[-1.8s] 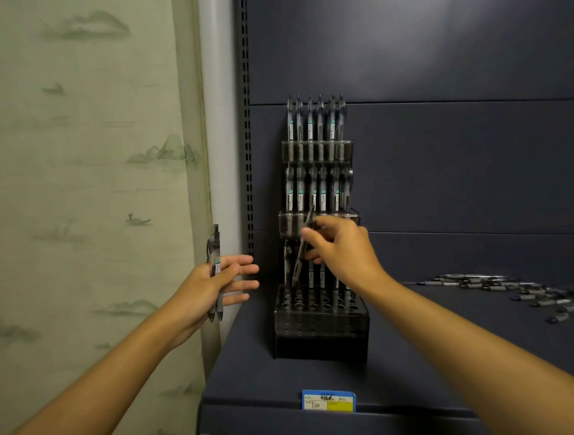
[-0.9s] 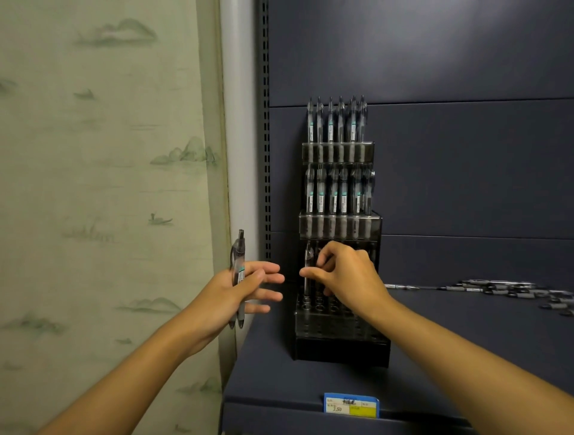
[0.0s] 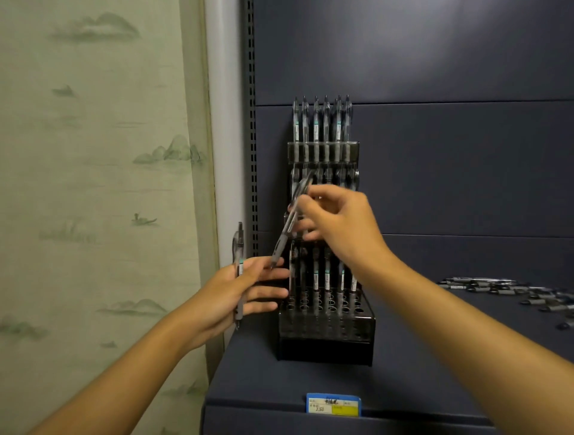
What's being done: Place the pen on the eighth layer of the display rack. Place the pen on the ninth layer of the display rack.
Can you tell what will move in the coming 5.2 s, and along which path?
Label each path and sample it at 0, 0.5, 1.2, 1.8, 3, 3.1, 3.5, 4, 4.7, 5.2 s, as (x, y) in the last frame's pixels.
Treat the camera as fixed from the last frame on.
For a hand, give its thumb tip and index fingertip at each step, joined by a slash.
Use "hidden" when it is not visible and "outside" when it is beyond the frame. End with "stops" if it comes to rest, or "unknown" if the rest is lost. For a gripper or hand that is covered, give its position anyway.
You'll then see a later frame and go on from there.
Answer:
grey gel pen: (291, 222) (314, 250) (304, 273) hidden (305, 272) (305, 272) (305, 272) (305, 272) hidden hidden
grey gel pen: (239, 274) (235, 277) (233, 276) (247, 268) (323, 252) (321, 258) (317, 274) hidden hidden hidden
bunch of grey gel pens: (549, 301) (549, 301) (549, 301) (549, 301) (549, 301) (549, 301) (549, 301) (549, 301) (549, 301) outside
left hand: (262, 260)/(282, 260) (257, 265)/(274, 266) (256, 262)/(273, 263) (268, 258)/(286, 260) (264, 274)/(275, 268) (263, 275)/(274, 267) (265, 275)/(277, 268) (396, 278)/(413, 271) outside/(573, 323) outside
right hand: (300, 199)/(293, 193) (317, 231)/(316, 225) (301, 267)/(307, 267) (263, 250)/(267, 245) (323, 239)/(323, 239) (320, 243)/(321, 244) (308, 265)/(319, 267) (418, 266)/(422, 273) outside outside

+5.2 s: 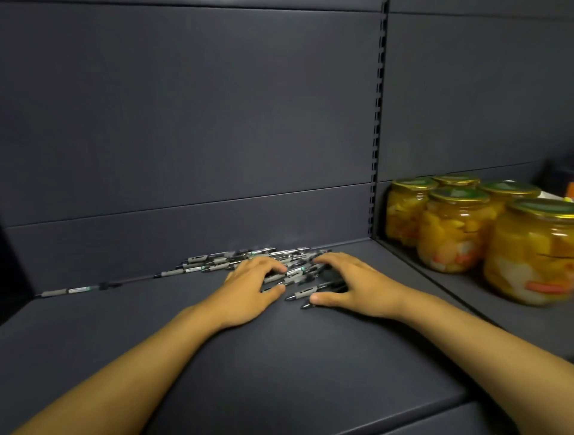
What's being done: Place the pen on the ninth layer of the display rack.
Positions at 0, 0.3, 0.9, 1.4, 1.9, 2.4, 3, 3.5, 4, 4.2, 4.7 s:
bunch of grey gel pens: (301, 277) (291, 275) (294, 273) (294, 275) (299, 274) (248, 231) (251, 237) (256, 239) (260, 246) (259, 244) (184, 236)
left hand: (286, 284)/(289, 268) (284, 270)/(287, 264) (308, 284)/(292, 254) (309, 288)/(298, 261) (299, 290)/(293, 282) (258, 243)/(262, 236) (253, 245)/(262, 236) (260, 249)/(264, 237) (267, 272)/(271, 238) (263, 265)/(265, 231) (186, 230)/(203, 231)
right hand: (309, 297)/(310, 255) (282, 279)/(286, 250) (309, 262)/(308, 256) (303, 255)/(301, 250) (330, 211)/(321, 220) (231, 254)/(239, 217) (224, 236)/(226, 224) (225, 246)/(232, 223) (230, 244)/(235, 235) (231, 239)/(235, 236) (186, 213)/(174, 214)

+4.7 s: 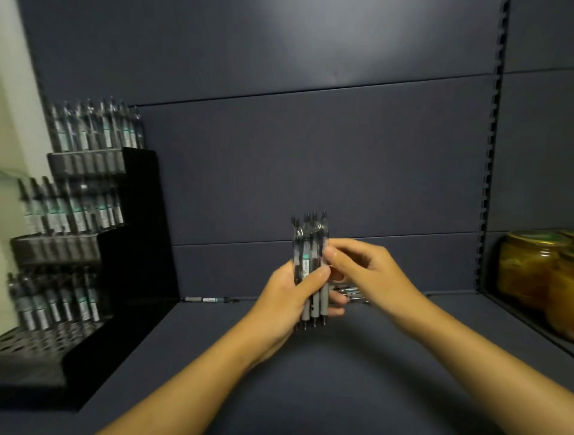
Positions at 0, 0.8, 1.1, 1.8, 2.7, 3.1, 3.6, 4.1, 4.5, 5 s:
bunch of grey gel pens: (310, 268) outside outside outside outside outside outside outside outside outside
grey gel pen: hidden (25, 275) (13, 252) (48, 282) (48, 305) stops
grey gel pen: hidden hidden hidden hidden outside outside (52, 277) (56, 302) (47, 311) (47, 311)
left hand: (325, 265)/(334, 266) (5, 271)/(29, 262) outside outside outside outside outside outside outside outside/(4, 282)
right hand: (325, 251)/(313, 251) (23, 246)/(34, 250) (10, 237)/(28, 235) (45, 269)/(59, 263) outside outside (58, 246)/(76, 243) (52, 285)/(78, 275) (21, 277)/(56, 284) outside

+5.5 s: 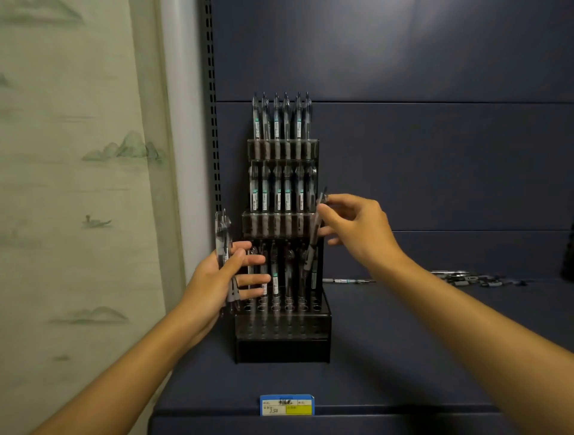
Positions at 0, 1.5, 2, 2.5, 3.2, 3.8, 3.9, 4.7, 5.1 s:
bunch of grey gel pens: (226, 260) (249, 280) (239, 279) (171, 285) (181, 289) (211, 280) (212, 281) hidden hidden
grey gel pen: (315, 233) hidden hidden (310, 276) hidden hidden hidden hidden hidden
grey gel pen: hidden (259, 281) (249, 279) (263, 227) (246, 278) stops
grey gel pen: hidden hidden hidden hidden hidden (216, 280) (218, 276) (275, 255) (262, 273)
left hand: (242, 248)/(253, 242) (268, 266)/(285, 266) (256, 267)/(276, 261) (187, 269)/(207, 263) (197, 275)/(216, 272) (229, 262)/(248, 263) (232, 265)/(251, 263) (198, 270)/(216, 269) (196, 273)/(216, 272)
right hand: (321, 205)/(320, 197) (252, 246)/(249, 228) (252, 250)/(246, 235) (268, 199)/(272, 187) (240, 267)/(247, 258) (206, 242)/(207, 224) (213, 245)/(211, 232) (278, 231)/(281, 219) (262, 261)/(263, 254)

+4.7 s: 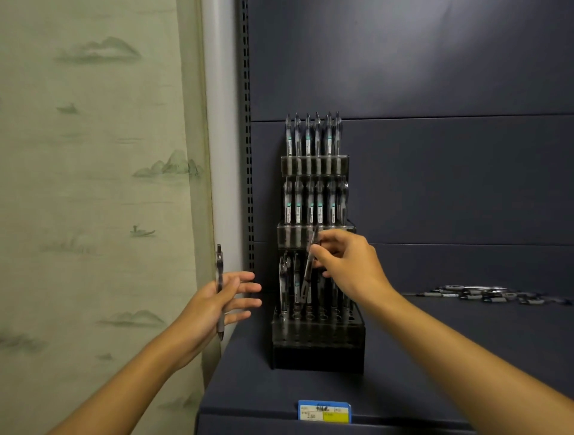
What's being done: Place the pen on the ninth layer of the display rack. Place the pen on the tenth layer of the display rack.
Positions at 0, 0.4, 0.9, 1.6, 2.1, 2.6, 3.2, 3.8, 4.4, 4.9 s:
grey gel pen: (309, 265) (297, 283) (297, 287) (297, 287) (297, 287) (297, 287) hidden hidden hidden hidden
grey gel pen: (220, 291) (218, 294) (230, 289) (297, 252) (316, 266) (308, 287) hidden hidden hidden hidden
bunch of grey gel pens: (498, 296) (498, 296) (498, 296) (498, 296) (498, 296) (498, 296) (498, 296) (498, 296) (570, 287) outside
left hand: (237, 278)/(253, 277) (237, 280)/(254, 280) (249, 276)/(266, 275) (277, 290)/(282, 270) (265, 285)/(274, 275) (272, 287)/(281, 277) (459, 304)/(481, 296) (517, 320)/(516, 305) (490, 290)/(494, 278) (539, 308)/(513, 289)
right hand: (313, 243)/(315, 231) (297, 270)/(298, 264) (292, 256)/(303, 255) (298, 230)/(299, 231) (316, 247)/(317, 245) (300, 287)/(314, 287) (451, 263)/(455, 259) (557, 305)/(552, 298) (537, 305)/(527, 293) (536, 307)/(524, 287)

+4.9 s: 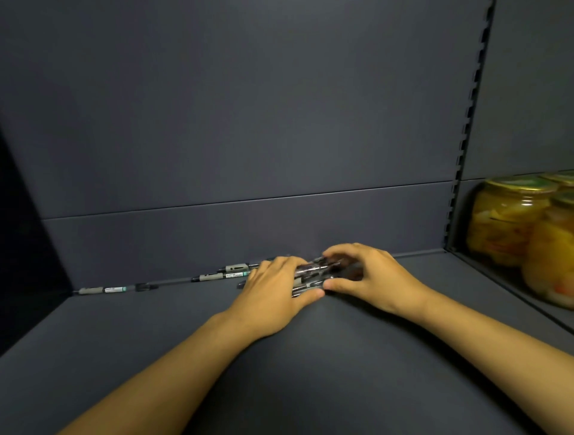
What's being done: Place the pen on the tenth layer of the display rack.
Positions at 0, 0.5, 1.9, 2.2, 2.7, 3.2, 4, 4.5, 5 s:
bunch of grey gel pens: (309, 276) (321, 277) (261, 247) (267, 252) (229, 258) outside outside hidden hidden
left hand: (325, 287)/(311, 258) (320, 289)/(314, 265) (279, 266)/(288, 252) (289, 270)/(285, 260) (260, 240)/(270, 228) outside unknown
right hand: (323, 285)/(321, 255) (331, 298)/(326, 255) (249, 256)/(254, 246) (256, 262)/(259, 258) (245, 226)/(234, 214) outside outside outside outside

